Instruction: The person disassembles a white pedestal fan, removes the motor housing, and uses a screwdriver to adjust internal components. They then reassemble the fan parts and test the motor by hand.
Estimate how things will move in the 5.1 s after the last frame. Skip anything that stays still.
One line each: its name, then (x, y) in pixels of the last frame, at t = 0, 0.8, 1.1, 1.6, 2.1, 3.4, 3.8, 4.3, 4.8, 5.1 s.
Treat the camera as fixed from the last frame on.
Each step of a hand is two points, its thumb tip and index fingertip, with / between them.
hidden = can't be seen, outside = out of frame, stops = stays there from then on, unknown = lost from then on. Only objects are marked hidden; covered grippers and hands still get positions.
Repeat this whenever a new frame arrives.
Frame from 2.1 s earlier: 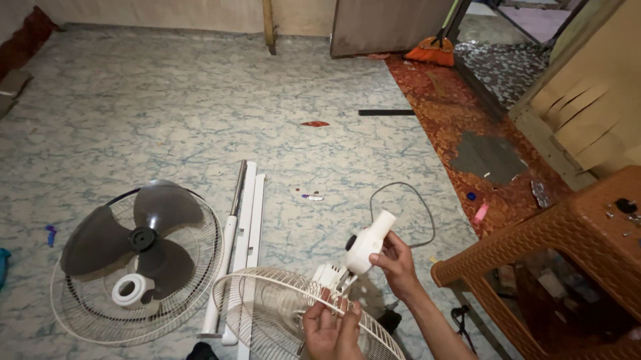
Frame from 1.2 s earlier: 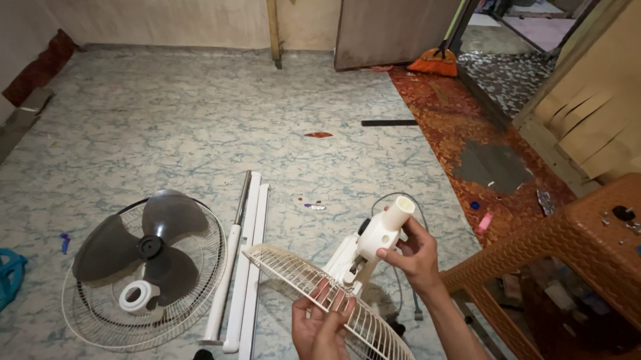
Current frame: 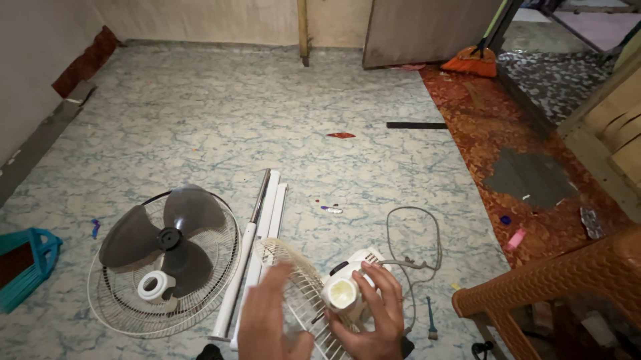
white fan motor head with rear grille and cord: (339, 295) (316, 292) (308, 289) (296, 288) (299, 294) (301, 304) stops
left hand: (298, 331)/(284, 265) (279, 287)/(278, 270) (258, 274)/(262, 260) (229, 260)/(241, 255) (224, 272)/(238, 265) (212, 288)/(230, 284) stops
right hand: (332, 315)/(353, 277) (326, 310)/(336, 281) (317, 297)/(318, 273) (303, 297)/(304, 279) (299, 302)/(297, 288) (285, 306)/(281, 296) (283, 304)/(279, 295) stops

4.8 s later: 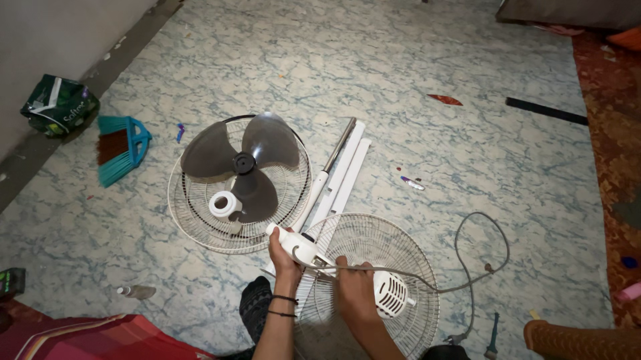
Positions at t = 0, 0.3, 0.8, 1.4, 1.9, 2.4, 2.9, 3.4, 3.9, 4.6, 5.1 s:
white fan motor head with rear grille and cord: (357, 280) (357, 279) (359, 279) (359, 277) (362, 276) (363, 277) (363, 277) (364, 278) (366, 279) stops
left hand: (274, 229)/(287, 230) (273, 231)/(288, 231) (280, 225)/(293, 227) (285, 221)/(300, 221) (283, 221)/(298, 221) (281, 222)/(296, 223) (279, 222)/(292, 223) (280, 223)/(291, 221) (285, 223)/(291, 218) (294, 225)/(300, 222) (303, 223)/(308, 222)
right hand: (340, 278)/(339, 264) (341, 275)/(338, 267) (342, 274)/(340, 262) (346, 275)/(344, 261) (351, 283)/(348, 261) (352, 283)/(350, 262) (352, 281)/(349, 265) (352, 278)/(349, 260) (351, 276)/(350, 256) (349, 273)/(350, 256) (346, 274)/(352, 255)

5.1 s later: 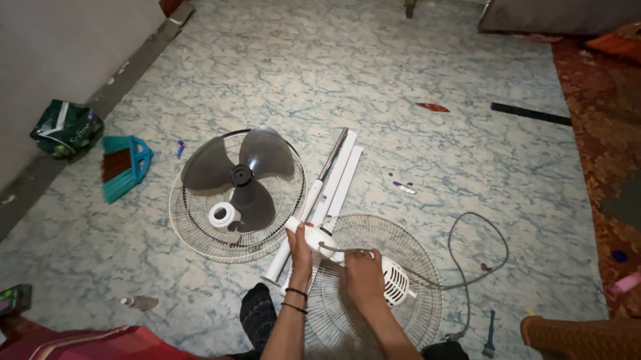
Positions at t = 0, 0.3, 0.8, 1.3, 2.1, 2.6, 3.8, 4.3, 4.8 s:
white fan motor head with rear grille and cord: (367, 274) (367, 274) (371, 267) (373, 267) (428, 281) (461, 290) (468, 284) (469, 289) (485, 297)
left hand: (300, 224)/(305, 224) (299, 223)/(305, 223) (307, 227)/(317, 219) (319, 226)/(321, 216) (442, 228)/(430, 203) (500, 253)/(472, 215) (479, 298)/(467, 269) (478, 305)/(466, 273) (493, 308)/(484, 272)
right hand: (343, 271)/(348, 252) (342, 264)/(349, 252) (353, 262)/(356, 251) (354, 269)/(358, 252) (435, 281)/(450, 257) (464, 294)/(484, 272) (471, 299)/(488, 288) (461, 321)/(474, 296) (465, 349)/(485, 312)

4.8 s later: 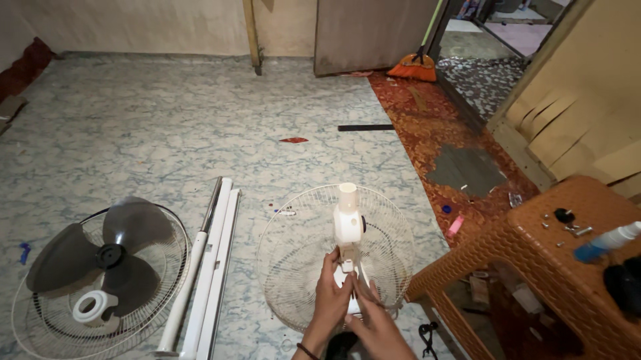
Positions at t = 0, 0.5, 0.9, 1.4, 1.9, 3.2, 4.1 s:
long metal bolt: (583, 231) (583, 231) (583, 231) (583, 231) (583, 231) (373, 261) (367, 258)
left hand: (351, 273)/(339, 249) (361, 271)/(348, 251) (361, 271)/(349, 249) (362, 269)/(350, 246) (362, 268)/(350, 245) (350, 281)/(342, 259) (356, 283)/(345, 261)
right hand: (348, 318)/(354, 281) (403, 295)/(396, 289) (498, 261)/(497, 254) outside (602, 238)/(586, 217) (378, 265)/(379, 259) (371, 260)/(371, 252)

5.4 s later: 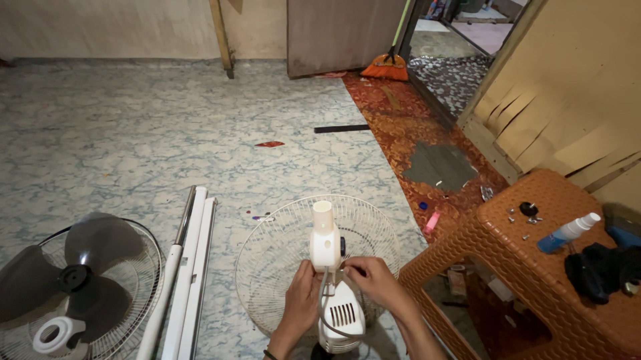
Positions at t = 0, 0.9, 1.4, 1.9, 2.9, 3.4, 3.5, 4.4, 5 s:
white fan motor head with rear grille and cord: (332, 280) (333, 284) (338, 284) (343, 286) (341, 290) (338, 287) (338, 286) (339, 281) (339, 280)
long metal bolt: (340, 269) (345, 275) (352, 277) (360, 278) (356, 284) (352, 282) (352, 281) (350, 276) (350, 276)
left hand: (321, 273)/(323, 267) (325, 277)/(321, 262) (333, 276)/(331, 262) (353, 293)/(336, 265) (338, 296)/(338, 261) (341, 292)/(337, 264) (341, 291)/(337, 263) (342, 281)/(337, 263) (336, 277)/(340, 258)
right hand: (345, 271)/(342, 269) (347, 275)/(343, 273) (355, 278)/(351, 272) (361, 280)/(354, 279) (360, 281)/(355, 290) (356, 286)/(350, 280) (356, 286)/(350, 277) (355, 278)/(352, 278) (356, 278)/(351, 272)

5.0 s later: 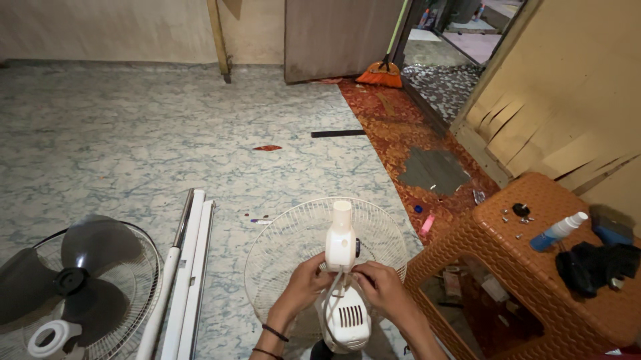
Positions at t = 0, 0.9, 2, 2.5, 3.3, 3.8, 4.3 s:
white fan motor head with rear grille and cord: (340, 279) (346, 283) (337, 279) (335, 279) (312, 288) (302, 292) (304, 294)
long metal bolt: (352, 274) (370, 273) (356, 271) (351, 276) (316, 292) (295, 298) (300, 295)
left hand: (337, 276)/(340, 257) (350, 292)/(343, 259) (342, 272)/(325, 232) (341, 263)/(327, 237) (274, 287)/(295, 263) (240, 286)/(272, 262) (249, 289)/(277, 278)
right hand: (356, 277)/(352, 270) (367, 274)/(357, 270) (356, 272)/(351, 271) (349, 276)/(346, 278) (321, 294)/(320, 290) (301, 300)/(300, 296) (304, 300)/(301, 296)

